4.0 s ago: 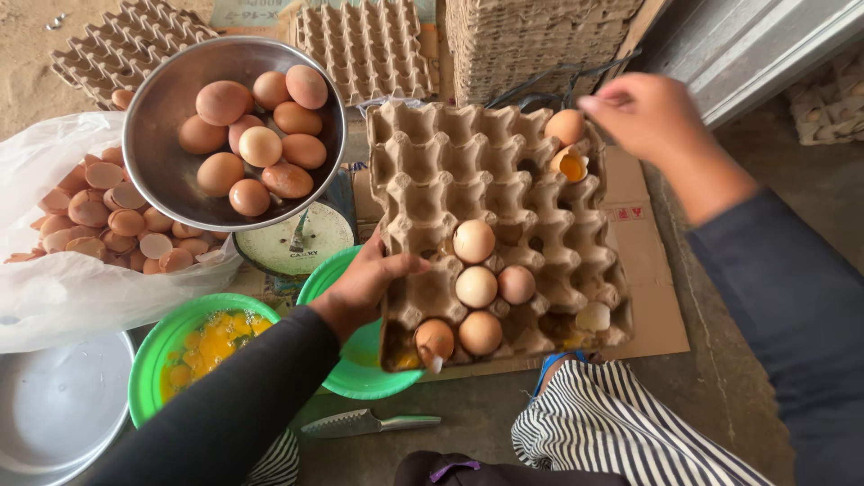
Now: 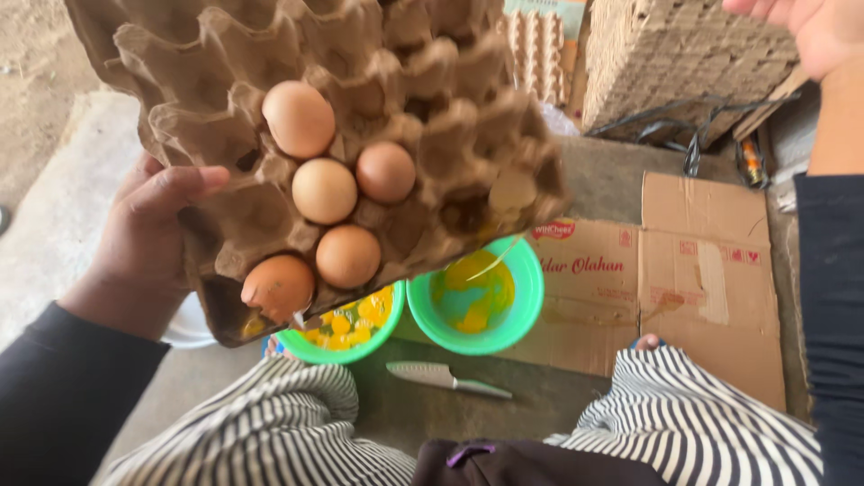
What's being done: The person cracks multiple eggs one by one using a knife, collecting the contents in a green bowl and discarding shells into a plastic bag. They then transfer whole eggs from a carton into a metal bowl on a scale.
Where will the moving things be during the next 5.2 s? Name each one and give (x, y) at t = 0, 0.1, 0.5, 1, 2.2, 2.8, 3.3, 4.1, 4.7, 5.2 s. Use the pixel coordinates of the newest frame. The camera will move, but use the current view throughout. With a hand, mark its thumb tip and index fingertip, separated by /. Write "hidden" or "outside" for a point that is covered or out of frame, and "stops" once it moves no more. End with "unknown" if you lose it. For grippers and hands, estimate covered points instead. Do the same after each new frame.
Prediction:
cardboard egg tray with a few eggs: (324, 142) (331, 111) outside outside (533, 43) (563, 90) (563, 90) (563, 90) (563, 90) hidden
left hand: (210, 174)/(237, 120) (197, 148)/(234, 102) outside outside (181, 151)/(187, 146) (135, 264)/(162, 273) (289, 387)/(284, 366) outside outside outside

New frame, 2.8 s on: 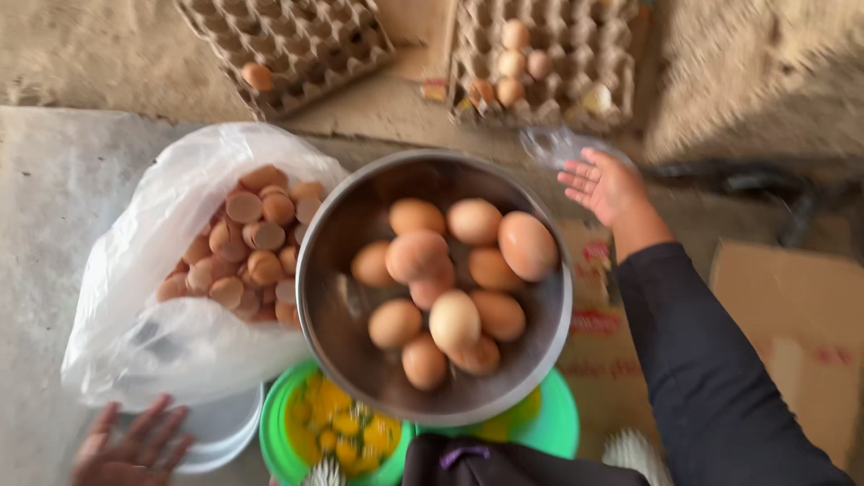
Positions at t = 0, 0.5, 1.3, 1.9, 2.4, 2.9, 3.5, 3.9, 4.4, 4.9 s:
left hand: (99, 421)/(136, 405) outside outside unknown
right hand: (590, 154)/(582, 155) outside/(763, 466) outside outside outside unknown

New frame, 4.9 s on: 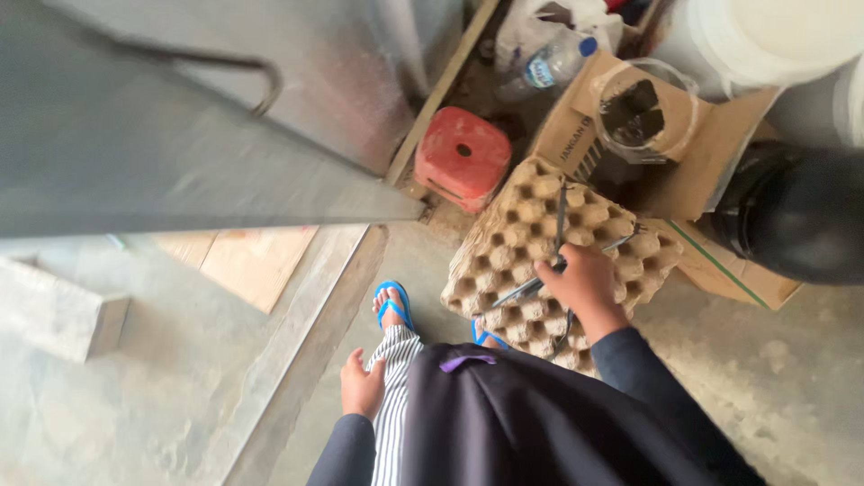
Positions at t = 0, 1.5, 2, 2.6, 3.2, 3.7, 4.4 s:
tied stack of egg trays: (560, 263) (354, 370) (218, 367) (129, 251) (112, 175) (52, 179) (50, 137)
left hand: (383, 359)/(360, 347) (347, 429)/(335, 388) (226, 394)/(236, 388) (135, 268)/(146, 277) (106, 188)/(118, 198) (82, 352)/(86, 354) outside
right hand: (547, 265)/(565, 261) (379, 374)/(392, 370) (219, 369)/(227, 359) (129, 268)/(136, 261) (103, 189)/(108, 183) (70, 211)/(43, 216) (34, 261)/(42, 252)

